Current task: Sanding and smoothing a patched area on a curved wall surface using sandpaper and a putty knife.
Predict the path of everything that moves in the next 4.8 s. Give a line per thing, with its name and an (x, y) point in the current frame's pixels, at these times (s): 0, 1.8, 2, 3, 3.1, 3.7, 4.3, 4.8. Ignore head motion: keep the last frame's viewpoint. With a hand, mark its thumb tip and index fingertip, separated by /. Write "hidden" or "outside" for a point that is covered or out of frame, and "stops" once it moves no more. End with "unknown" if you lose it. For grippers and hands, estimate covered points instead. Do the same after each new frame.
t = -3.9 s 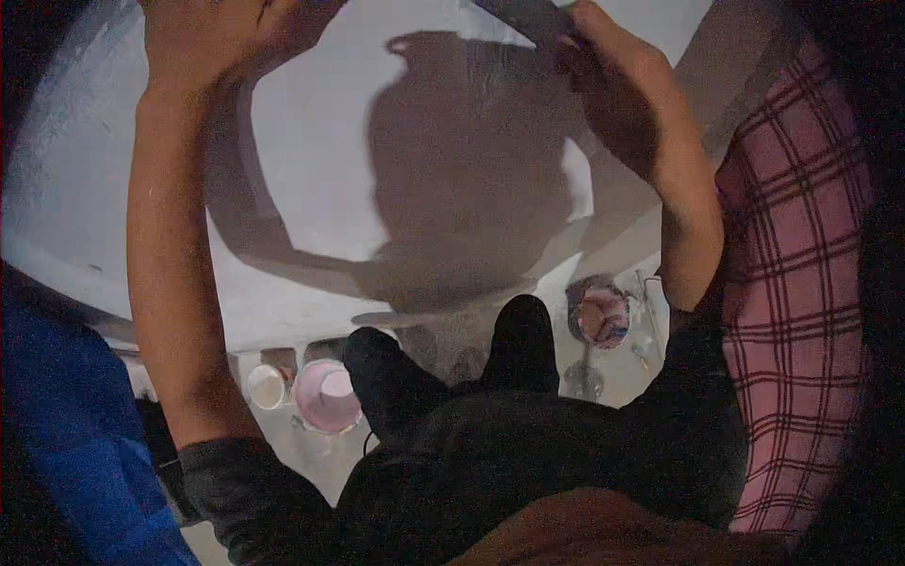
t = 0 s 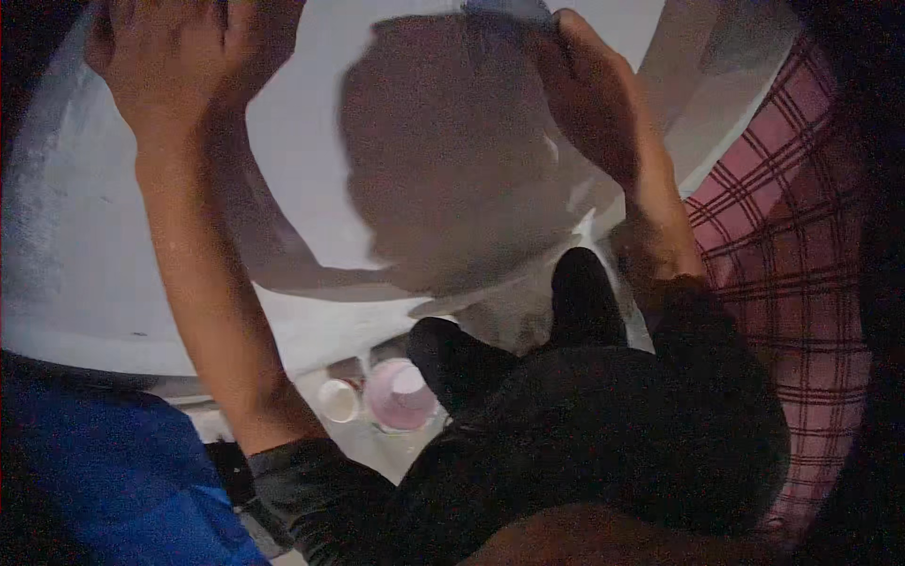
flat metal putty knife: (515, 23) outside outside (654, 64) (637, 53) (473, 47) (492, 34) (477, 28)
right hand: (562, 17)/(533, 41) (521, 28)/outside (503, 39)/(521, 23) (647, 89)/(668, 35) (627, 88)/(650, 32) (484, 94)/(454, 34) (492, 89)/(462, 11) (473, 85)/(445, 15)

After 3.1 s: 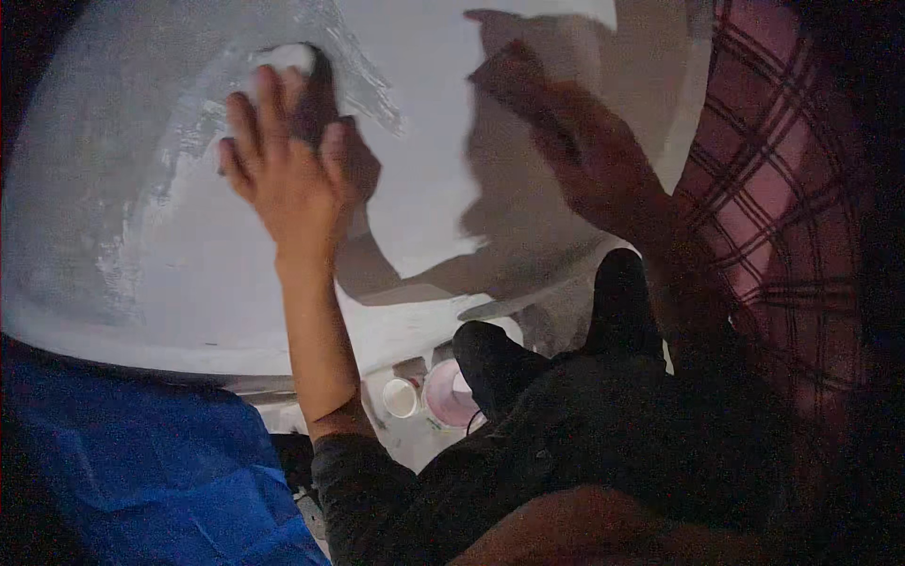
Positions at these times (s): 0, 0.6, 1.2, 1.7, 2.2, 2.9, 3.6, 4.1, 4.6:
maroon sandpaper sheet with white backing: (290, 92) (276, 119) (276, 124) (267, 132) (252, 142) (226, 157) (265, 134) (259, 140) (244, 157)
flat metal putty knife: (520, 85) (387, 129) (380, 127) (369, 125) (360, 125) (318, 148) (367, 120) (349, 126) (350, 123)
left hand: (340, 118)/(294, 70) (312, 133)/(267, 83) (315, 132)/(269, 77) (309, 141)/(252, 82) (287, 164)/(193, 127) (258, 191)/(201, 123) (305, 151)/(258, 86) (302, 140)/(239, 85) (280, 180)/(220, 115)
right hand: (532, 120)/(512, 63) (406, 165)/(367, 125) (399, 168)/(344, 125) (381, 172)/(339, 128) (373, 159)/(344, 117) (320, 181)/(283, 130) (381, 160)/(351, 122) (365, 177)/(321, 132) (376, 154)/(345, 110)

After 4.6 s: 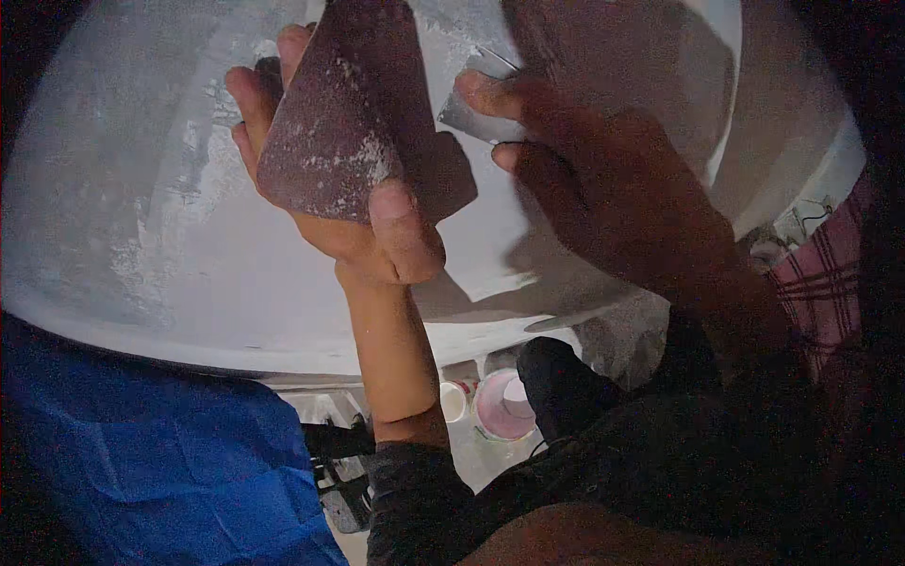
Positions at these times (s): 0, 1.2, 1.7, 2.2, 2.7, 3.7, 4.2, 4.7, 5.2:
maroon sandpaper sheet with white backing: (328, 130) (320, 110) (340, 102) (341, 113) (341, 126) (328, 132) (325, 136) (334, 146) (283, 139)
flat metal putty knife: (489, 102) (520, 131) (509, 103) (503, 104) (489, 100) (519, 104) (507, 99) (485, 81) (439, 81)
left hand: (392, 173)/(288, 64) (362, 161)/(278, 68) (397, 137)/(327, 40) (405, 157)/(328, 42) (410, 166)/(300, 60) (384, 194)/(289, 96) (402, 211)/(270, 99) (418, 196)/(289, 99) (331, 184)/(281, 111)
right hand: (520, 152)/(484, 83) (514, 184)/(476, 105) (517, 159)/(483, 92) (517, 161)/(480, 102) (515, 138)/(465, 86) (554, 144)/(508, 95) (540, 146)/(522, 117) (525, 126)/(494, 90) (504, 127)/(450, 89)

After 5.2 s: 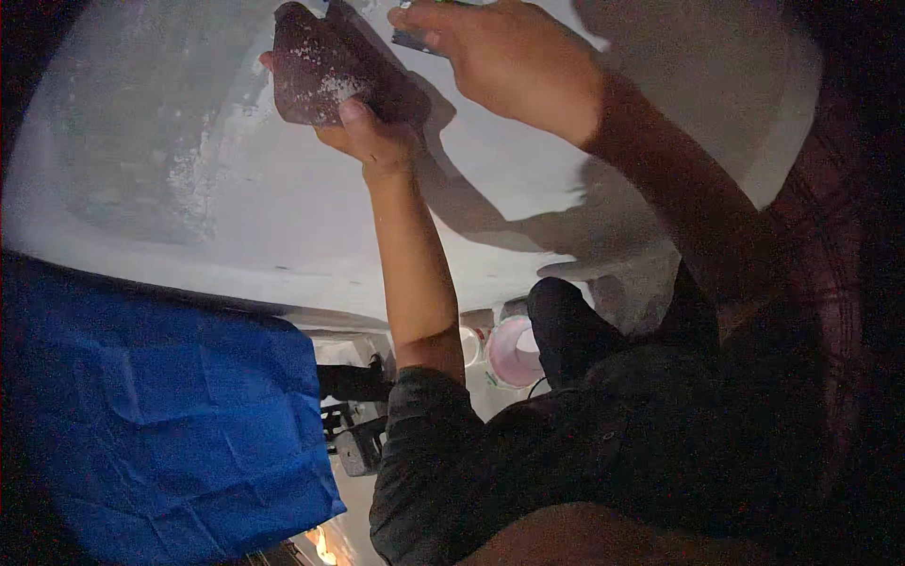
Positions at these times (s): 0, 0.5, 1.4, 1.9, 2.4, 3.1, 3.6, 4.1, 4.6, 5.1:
maroon sandpaper sheet with white backing: (317, 71) (289, 72) (338, 62) (336, 58) (321, 52) (581, 193) (376, 215) (475, 59) (383, 63) (299, 191)
flat metal putty knife: (424, 28) (441, 32) (421, 31) (418, 24) (585, 137) (631, 202) (650, 234) (642, 245) (654, 204) (636, 200)
left hand: (350, 94)/(314, 55) (305, 91)/(286, 46) (374, 69)/(331, 21) (359, 75)/(318, 31) (352, 65)/(328, 21) (588, 225)/(595, 185) (409, 229)/(370, 185) (512, 78)/(520, 29) (421, 96)/(397, 73) (335, 177)/(294, 171)
right hand: (469, 54)/(435, 34) (461, 60)/(425, 29) (422, 20)/(387, 11) (439, 37)/(421, 36) (592, 170)/(573, 105) (605, 215)/(599, 185) (654, 249)/(649, 223) (650, 258)/(642, 228) (658, 233)/(647, 195) (646, 234)/(639, 195)

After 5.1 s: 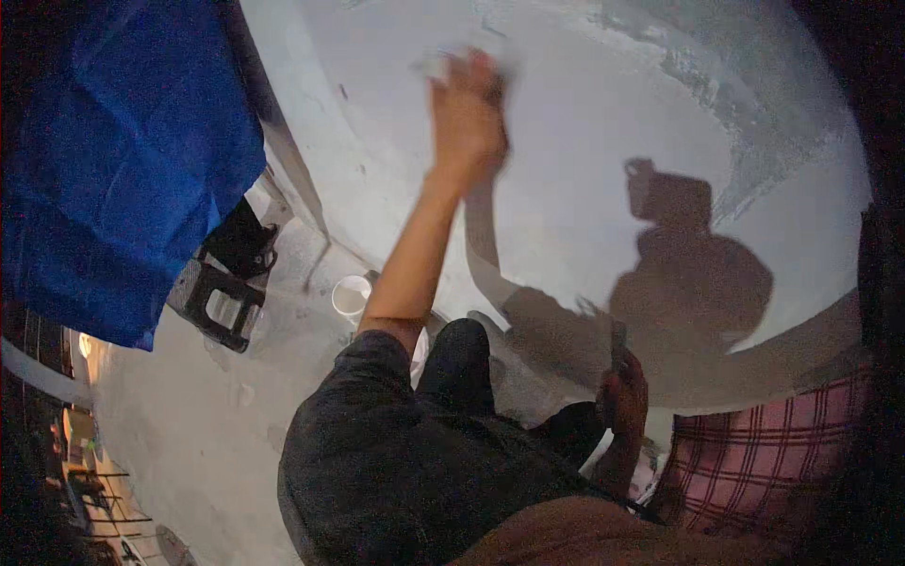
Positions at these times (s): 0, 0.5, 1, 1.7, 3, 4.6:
maroon sandpaper sheet with white backing: (467, 76) (558, 136) (611, 155) (574, 133) (578, 138) (587, 143)
flat metal putty knife: (618, 348) (673, 343) (669, 280) (673, 233) (666, 240) (680, 241)
left hand: (499, 105)/(486, 62) (576, 182)/(585, 138) (619, 209)/(613, 144) (592, 213)/(581, 152) (592, 231)/(581, 148) (604, 230)/(582, 133)
right hand: (605, 373)/(620, 348) (656, 351)/(673, 322) (654, 323)/(673, 289) (645, 271)/(670, 236) (640, 281)/(661, 248) (655, 272)/(682, 234)

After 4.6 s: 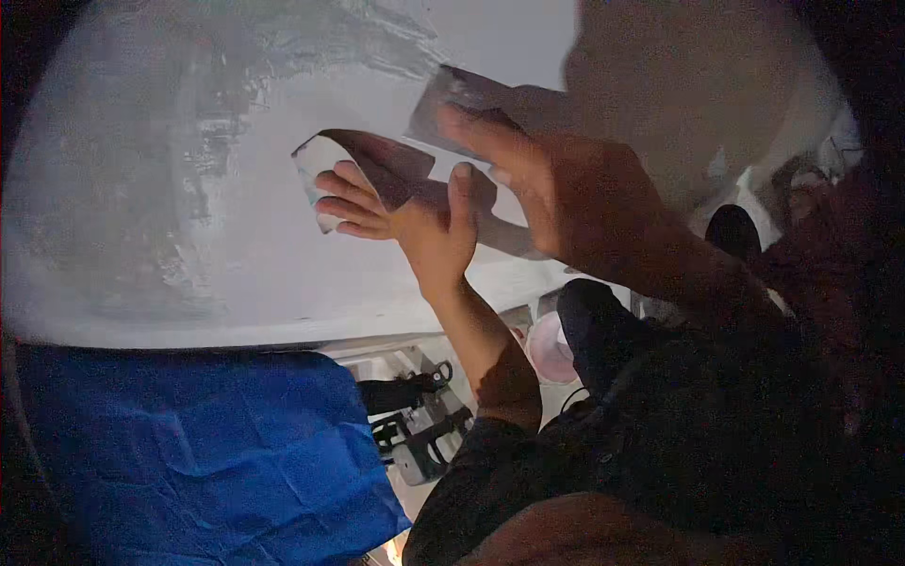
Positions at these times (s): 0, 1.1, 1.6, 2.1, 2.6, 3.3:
maroon sandpaper sheet with white backing: (351, 175) (335, 179) (337, 172) (330, 164) (346, 98) (275, 201)
flat metal putty knife: (458, 116) (440, 113) (422, 85) (606, 206) (697, 172) (567, 47)
left hand: (464, 171)/(346, 170) (447, 179)/(347, 173) (451, 174)/(342, 168) (399, 154)/(313, 144) (450, 112)/(372, 56) (334, 205)/(260, 194)
right hand: (498, 169)/(446, 113) (490, 167)/(444, 117) (446, 112)/(390, 65) (623, 231)/(591, 194) (702, 208)/(682, 161) (617, 95)/(590, 52)

